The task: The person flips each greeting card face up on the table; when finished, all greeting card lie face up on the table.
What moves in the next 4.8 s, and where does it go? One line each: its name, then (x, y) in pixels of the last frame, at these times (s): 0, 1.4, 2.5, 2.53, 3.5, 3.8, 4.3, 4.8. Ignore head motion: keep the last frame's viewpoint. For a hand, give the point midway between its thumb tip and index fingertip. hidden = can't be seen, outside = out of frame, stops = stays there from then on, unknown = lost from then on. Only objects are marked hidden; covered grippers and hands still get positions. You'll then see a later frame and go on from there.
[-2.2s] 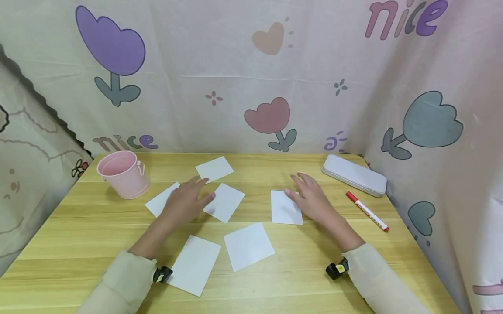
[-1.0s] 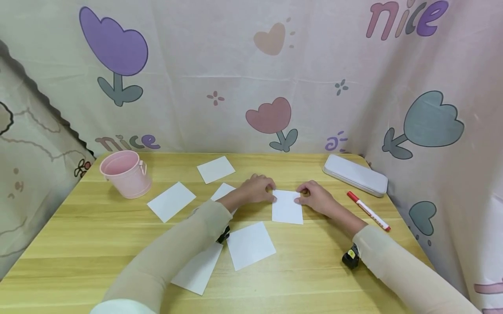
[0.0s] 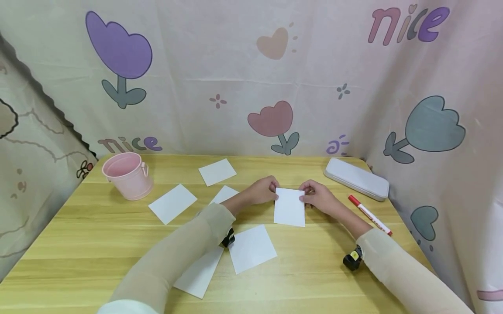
white greeting card with red calligraphy: (289, 208) (254, 204) (269, 191) (269, 191) (295, 198) (296, 197) stops
left hand: (275, 193) (246, 188) (247, 185) (247, 185) (277, 188) (278, 188) (278, 186) (270, 187)
right hand: (295, 196) (273, 199) (287, 178) (287, 179) (304, 186) (303, 186) (302, 184) (293, 186)

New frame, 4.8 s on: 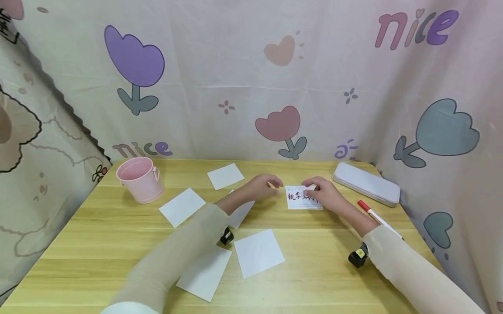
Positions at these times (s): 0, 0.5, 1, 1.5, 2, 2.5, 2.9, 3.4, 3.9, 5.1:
white greeting card with red calligraphy: (259, 253) (259, 253) (260, 252) (260, 252) (257, 251) (257, 248) (258, 229) (261, 204) (263, 202) (276, 210)
left hand: (277, 191) (249, 227) (233, 243) (231, 244) (231, 243) (230, 240) (234, 220) (239, 189) (244, 185) (271, 205)
right hand: (300, 190) (272, 226) (264, 238) (265, 238) (266, 239) (267, 235) (272, 220) (277, 195) stops

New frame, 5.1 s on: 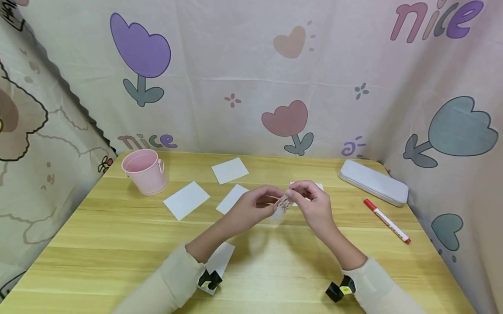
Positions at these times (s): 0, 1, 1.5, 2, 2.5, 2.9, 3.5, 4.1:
white greeting card with red calligraphy: (281, 208) (286, 209) (305, 225) (317, 231) (317, 229) (317, 229) (312, 232) (312, 232)
left hand: (276, 202) (264, 191) (280, 212) (292, 217) (292, 216) (289, 213) (236, 191) (231, 188)
right hand: (285, 191) (300, 203) (316, 212) (325, 220) (324, 218) (324, 216) (284, 193) (254, 196)

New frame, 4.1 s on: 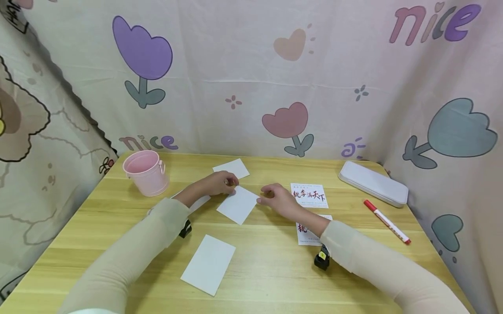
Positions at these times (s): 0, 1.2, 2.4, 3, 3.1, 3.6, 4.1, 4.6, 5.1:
white greeting card with red calligraphy: (238, 205) (239, 206) (251, 207) (256, 216) (256, 216) (258, 213) (275, 209) (268, 232) (272, 203)
left hand: (232, 189) (232, 192) (240, 185) (248, 189) (248, 190) (257, 201) (262, 205) (261, 205) (254, 198)
right hand: (254, 197) (252, 201) (261, 195) (274, 203) (275, 205) (278, 204) (288, 192) (271, 208) (282, 187)

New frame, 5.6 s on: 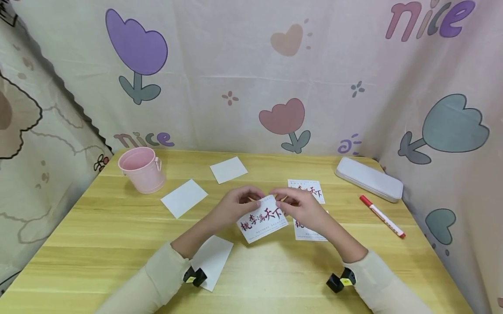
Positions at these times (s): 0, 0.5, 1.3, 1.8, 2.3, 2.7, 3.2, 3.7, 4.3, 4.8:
white greeting card with red calligraphy: (262, 219) (267, 203) (265, 197) (267, 195) (264, 195) (266, 196) (266, 196) (264, 191) stops
left hand: (258, 202) (251, 187) (251, 184) (253, 184) (252, 184) (251, 184) (250, 184) (228, 168) (207, 166) (206, 170)
right hand: (270, 199) (277, 183) (276, 183) (277, 183) (279, 183) (279, 179) (274, 185) (253, 172) (235, 169) (236, 169)

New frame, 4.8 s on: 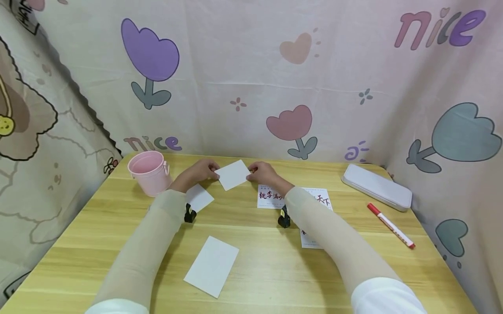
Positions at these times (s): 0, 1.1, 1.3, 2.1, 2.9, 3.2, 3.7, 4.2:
dark floral greeting card with white back: (233, 174) (247, 186) (256, 192) (274, 183) (270, 203) (269, 205) (272, 208) (280, 222)
left hand: (213, 174) (229, 179) (237, 185) (244, 185) (248, 192) (248, 190) (252, 196) (264, 198)
right hand: (242, 174) (262, 191) (269, 201) (280, 189) (280, 188) (275, 191) (279, 196) (275, 201)

